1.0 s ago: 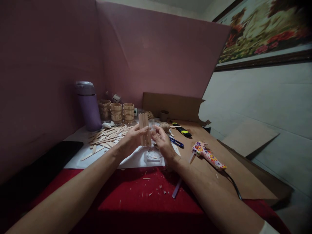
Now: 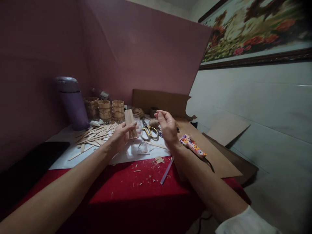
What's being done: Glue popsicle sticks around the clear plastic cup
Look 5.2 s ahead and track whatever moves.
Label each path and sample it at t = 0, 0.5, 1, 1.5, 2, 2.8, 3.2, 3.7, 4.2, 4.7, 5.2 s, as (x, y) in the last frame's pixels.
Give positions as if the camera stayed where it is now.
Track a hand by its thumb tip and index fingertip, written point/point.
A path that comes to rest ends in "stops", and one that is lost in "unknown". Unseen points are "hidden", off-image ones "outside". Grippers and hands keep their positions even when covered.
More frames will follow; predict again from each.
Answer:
clear plastic cup with glued sticks: (134, 125) (133, 125) (134, 125) (140, 129) (140, 130) (140, 130) (140, 131) (140, 131) (140, 131) (141, 133) (142, 133)
floral hot glue gun: (191, 145) (187, 143) (203, 133) (177, 132) (157, 134) (157, 135) (157, 134) (158, 133) (158, 132) (159, 130) (160, 130)
left hand: (138, 123)/(136, 123) (133, 115)/(136, 119) (134, 116)/(137, 120) (138, 122)/(145, 128) (142, 122)/(148, 130) (142, 123)/(149, 129) (141, 123)/(149, 128) (142, 123)/(148, 130) (143, 122)/(149, 130) (143, 122)/(149, 129) (144, 123)/(152, 129)
right hand: (158, 113)/(155, 112) (186, 147)/(186, 141) (200, 136)/(202, 138) (174, 136)/(170, 145) (153, 140)/(161, 157) (152, 142)/(159, 156) (152, 142)/(159, 157) (153, 141)/(159, 154) (152, 139)/(159, 154) (153, 137)/(159, 153) (155, 137)/(160, 153)

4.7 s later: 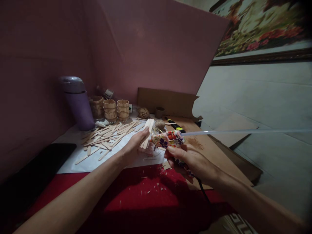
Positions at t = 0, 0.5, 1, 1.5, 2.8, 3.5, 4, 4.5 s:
clear plastic cup with glued sticks: (149, 137) (150, 138) (151, 139) (151, 140) (153, 141) (153, 142) stops
floral hot glue gun: (172, 141) (173, 140) (175, 139) (176, 138) (180, 136) (185, 138) (187, 139) (188, 140)
left hand: (151, 127)/(156, 132) (152, 128)/(159, 134) (153, 129)/(159, 137) (154, 128)/(159, 139) (156, 130)/(159, 143) (156, 131)/(158, 144) stops
right hand: (164, 146)/(170, 162) (166, 146)/(170, 162) (168, 144)/(172, 159) (170, 142)/(172, 156) (174, 138)/(175, 154) (180, 137)/(175, 146) (183, 134)/(180, 145) (184, 136)/(182, 146)

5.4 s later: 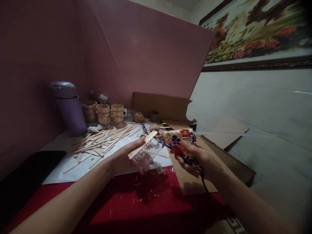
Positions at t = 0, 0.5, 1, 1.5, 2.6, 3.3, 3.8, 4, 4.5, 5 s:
clear plastic cup with glued sticks: (145, 151) (145, 157) (144, 159) (145, 158) (148, 151) (149, 152) (149, 151) (149, 151) (150, 152) (140, 137)
floral hot glue gun: (180, 142) (181, 147) (179, 150) (181, 150) (173, 153) (173, 153) (174, 153) (175, 155) (184, 153) (198, 147)
left hand: (146, 139)/(153, 151) (145, 141)/(157, 158) (145, 142)/(161, 157) (146, 145)/(154, 159) (152, 151)/(155, 145) (152, 151)/(155, 144) (151, 150)/(155, 144) (152, 150)/(154, 145) (152, 148)/(155, 151) (142, 129)/(145, 135)
right hand: (179, 140)/(172, 153) (174, 154)/(171, 155) (172, 158)/(182, 163) (175, 158)/(177, 159) (171, 154)/(173, 176) (170, 152)/(172, 174) (172, 153)/(169, 170) (173, 154)/(166, 167) (181, 150)/(171, 163) (192, 145)/(191, 147)

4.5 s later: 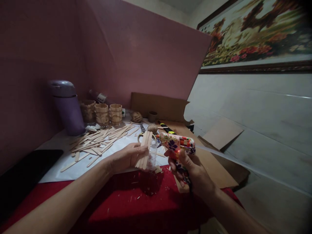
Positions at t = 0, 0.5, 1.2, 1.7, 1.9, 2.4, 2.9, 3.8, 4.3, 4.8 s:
clear plastic cup with glued sticks: (148, 151) (139, 137) (108, 118) (107, 115) (105, 117) (133, 132) (140, 138) (142, 141) stops
floral hot glue gun: (178, 147) (193, 146) (189, 153) stops
wooden popsicle stick: hidden hidden hidden hidden (120, 133) (147, 134) (148, 138) (146, 141) stops
left hand: (150, 147)/(153, 151) (140, 129)/(143, 135) (113, 111)/(109, 116) (109, 111)/(105, 114) (110, 110)/(106, 116) (133, 124)/(140, 127) (144, 134)/(148, 136) (146, 137)/(148, 139) (149, 141)/(148, 139) (151, 144)/(147, 140)
right hand: (178, 148)/(168, 161) (188, 145)/(188, 147) (143, 131)/(144, 134) (122, 135)/(122, 136) (128, 134)/(127, 137) (148, 124)/(150, 116) (150, 125)/(151, 123) (149, 128)/(151, 126) (148, 129)/(150, 127) (148, 128)/(149, 129)

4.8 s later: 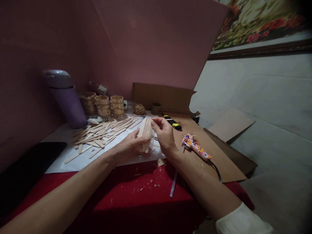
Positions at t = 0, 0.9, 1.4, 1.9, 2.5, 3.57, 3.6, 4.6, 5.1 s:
clear plastic cup with glued sticks: (146, 135) (135, 126) (136, 126) (138, 126) (140, 127) stops
wooden popsicle stick: (148, 136) (136, 122) (137, 123) (140, 124) (142, 126) (144, 127) (144, 127) (142, 125) (141, 124)
left hand: (153, 136)/(149, 133) (140, 124)/(138, 125) (142, 124)/(139, 126) (145, 125)/(141, 122) (147, 127)/(144, 123) (147, 129)/(147, 124) (148, 129)/(147, 123) (142, 124)/(144, 126) (143, 123)/(145, 125)
right hand: (150, 120)/(152, 121) (142, 135)/(139, 131) (144, 135)/(138, 133) (144, 135)/(140, 125) (150, 130)/(143, 125) (154, 130)/(144, 122) (154, 130)/(144, 123) (152, 131)/(144, 124) (149, 131)/(142, 124)

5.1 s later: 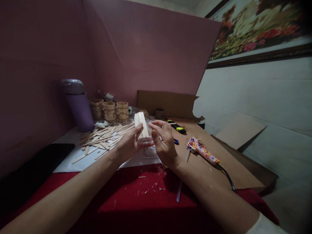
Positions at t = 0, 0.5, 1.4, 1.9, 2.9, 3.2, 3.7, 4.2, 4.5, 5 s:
clear plastic cup with glued sticks: (144, 128) (143, 127) (144, 128) (143, 128) (143, 127) (142, 126) (134, 132) (131, 133) stops
wooden popsicle stick: (145, 125) (144, 124) (144, 125) (144, 125) (144, 124) (144, 124) (139, 130) (136, 132) stops
left hand: (146, 124)/(149, 126) (145, 124)/(147, 127) (147, 125)/(149, 128) (147, 125)/(149, 127) (146, 125)/(148, 125) (146, 124)/(149, 125) (140, 135)/(133, 124) (137, 138)/(134, 134) (140, 137)/(134, 123) (138, 134)/(122, 113)
right hand: (152, 131)/(146, 125) (146, 136)/(143, 129) (146, 137)/(142, 131) (146, 137)/(143, 131) (146, 137)/(142, 128) (147, 136)/(143, 129) (150, 131)/(149, 124) (149, 131)/(148, 128) (148, 131)/(147, 130) (148, 132)/(146, 131)

